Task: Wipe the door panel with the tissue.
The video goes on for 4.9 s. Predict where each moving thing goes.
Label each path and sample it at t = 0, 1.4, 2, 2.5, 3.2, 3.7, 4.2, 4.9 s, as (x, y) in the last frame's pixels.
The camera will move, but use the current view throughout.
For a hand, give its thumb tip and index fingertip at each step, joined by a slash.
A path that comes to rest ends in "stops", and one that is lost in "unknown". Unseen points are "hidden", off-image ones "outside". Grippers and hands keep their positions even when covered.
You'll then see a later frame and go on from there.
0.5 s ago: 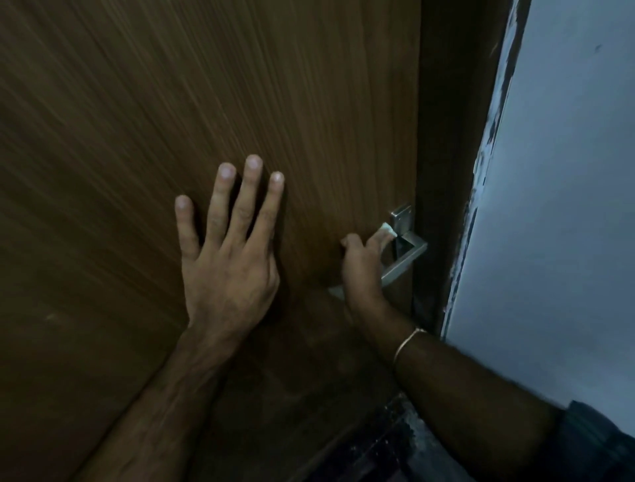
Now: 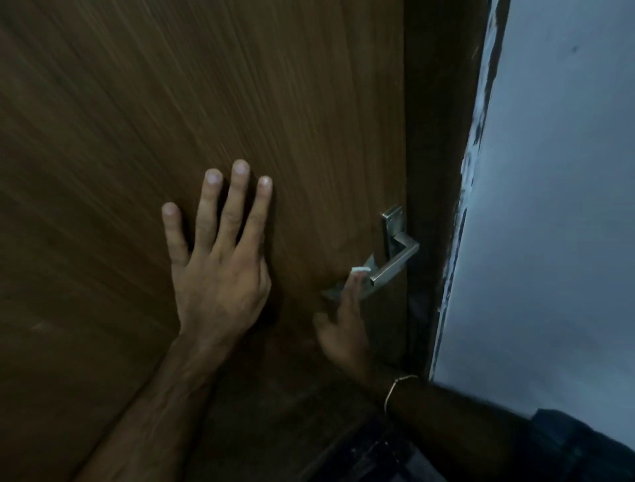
small light green tissue: (360, 270) (372, 262) (386, 280) (404, 273) (394, 271) (326, 253) (403, 134) (331, 158)
left hand: (254, 236)/(257, 177) (252, 236)/(255, 180) (256, 236)/(255, 179) (261, 254)/(246, 189) (267, 254)/(252, 192) (256, 258)/(249, 195) (254, 252)/(245, 194) (300, 185)/(297, 152)
right hand: (312, 319)/(354, 266) (343, 313)/(362, 269) (342, 315)/(374, 272) (365, 304)/(398, 269) (362, 314)/(390, 267) (279, 325)/(314, 252) (345, 172)/(396, 122) (334, 164)/(333, 143)

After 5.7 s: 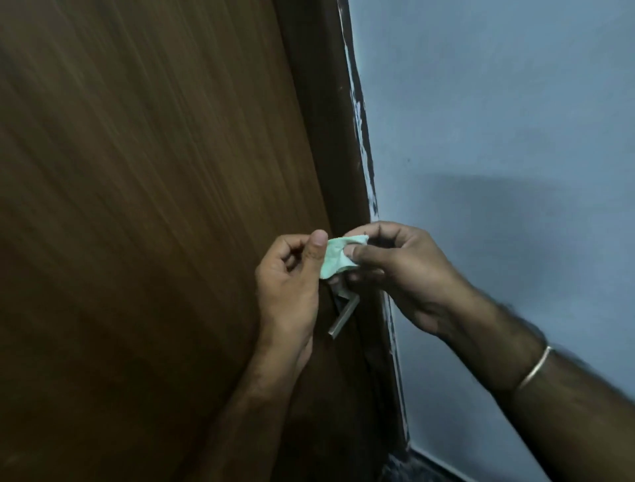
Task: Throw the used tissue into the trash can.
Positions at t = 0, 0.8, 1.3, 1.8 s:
small light green tissue: (340, 254) (564, 356) outside outside
left hand: (325, 237)/(326, 240) (545, 331)/(566, 344) outside outside
right hand: (346, 250)/(342, 242) (563, 361)/(559, 341) outside outside

